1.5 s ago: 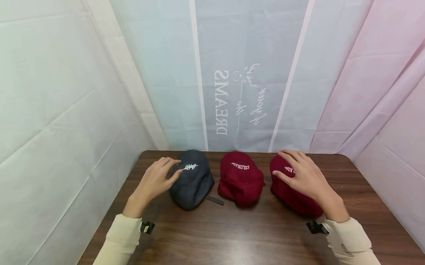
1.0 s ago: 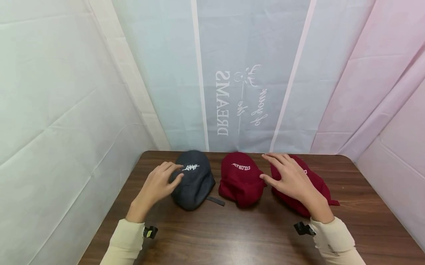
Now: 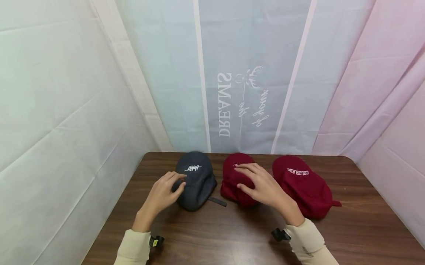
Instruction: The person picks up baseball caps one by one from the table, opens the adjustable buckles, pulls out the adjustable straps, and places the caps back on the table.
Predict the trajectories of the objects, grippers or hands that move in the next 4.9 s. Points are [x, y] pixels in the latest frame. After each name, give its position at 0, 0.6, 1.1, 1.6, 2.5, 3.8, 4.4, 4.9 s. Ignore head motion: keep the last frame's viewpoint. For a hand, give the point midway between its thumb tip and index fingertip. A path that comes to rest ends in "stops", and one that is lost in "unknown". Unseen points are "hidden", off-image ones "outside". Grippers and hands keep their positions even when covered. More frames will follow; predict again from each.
left hand: [188, 182] [188, 184] [188, 186] [188, 188] [190, 189] [192, 192] [194, 188] [194, 183]
right hand: [239, 180] [227, 183] [219, 188] [212, 190] [201, 190] [202, 190] [204, 184] [206, 179]

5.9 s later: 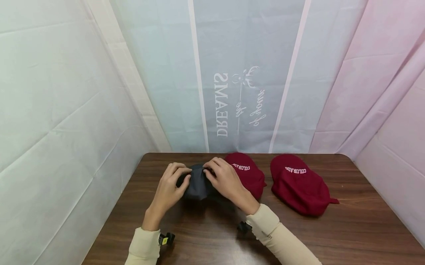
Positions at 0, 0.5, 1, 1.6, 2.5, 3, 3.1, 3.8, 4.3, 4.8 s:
dark gray baseball cap: [197, 184] [199, 183] [201, 182] [202, 181] [204, 178] [204, 176] [204, 176] [204, 176] [204, 177] [204, 180]
left hand: [192, 175] [192, 186] [199, 190] [199, 191] [197, 181] [196, 176] [196, 175] [195, 173] stops
right hand: [206, 171] [209, 167] [211, 165] [213, 164] [216, 164] [217, 171] [216, 173] [216, 175] [217, 172] [216, 171]

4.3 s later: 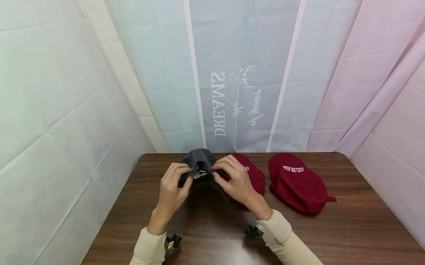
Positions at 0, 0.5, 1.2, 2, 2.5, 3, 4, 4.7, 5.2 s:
dark gray baseball cap: [202, 177] [201, 180] [207, 188] [220, 195] [229, 196] [233, 194] [239, 196] [240, 200] [238, 202]
left hand: [194, 173] [193, 172] [199, 174] [212, 177] [218, 176] [224, 173] [238, 177] [241, 177] [237, 173]
right hand: [215, 172] [213, 171] [219, 175] [232, 175] [238, 173] [244, 171] [247, 170] [244, 178] [244, 175]

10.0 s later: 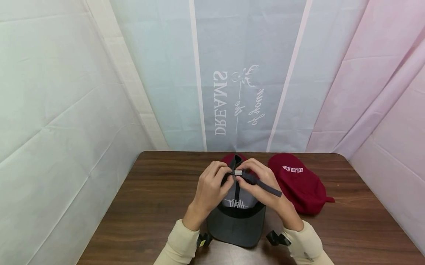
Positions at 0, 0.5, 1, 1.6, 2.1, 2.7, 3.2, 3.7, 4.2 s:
dark gray baseball cap: [236, 202] [237, 203] [237, 204] [236, 204] [235, 204] [236, 204] [235, 206] [234, 209] [235, 212]
left hand: [234, 174] [232, 174] [227, 173] [225, 172] [225, 173] [226, 172] [234, 170] [228, 173] [231, 171]
right hand: [240, 176] [245, 175] [246, 171] [248, 173] [251, 172] [252, 171] [244, 173] [249, 173] [247, 175]

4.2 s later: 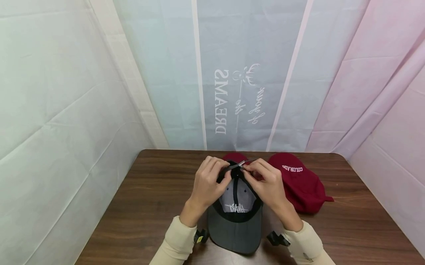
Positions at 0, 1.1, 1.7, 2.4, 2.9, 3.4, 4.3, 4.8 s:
dark gray baseball cap: [235, 208] [235, 207] [236, 207] [236, 208] [236, 208] [236, 209] [228, 204] [221, 202]
left hand: [232, 169] [230, 170] [226, 169] [238, 182] [238, 178] [236, 165] [221, 162] [211, 161]
right hand: [247, 172] [244, 171] [251, 166] [252, 165] [251, 166] [248, 170] [243, 179] [240, 180]

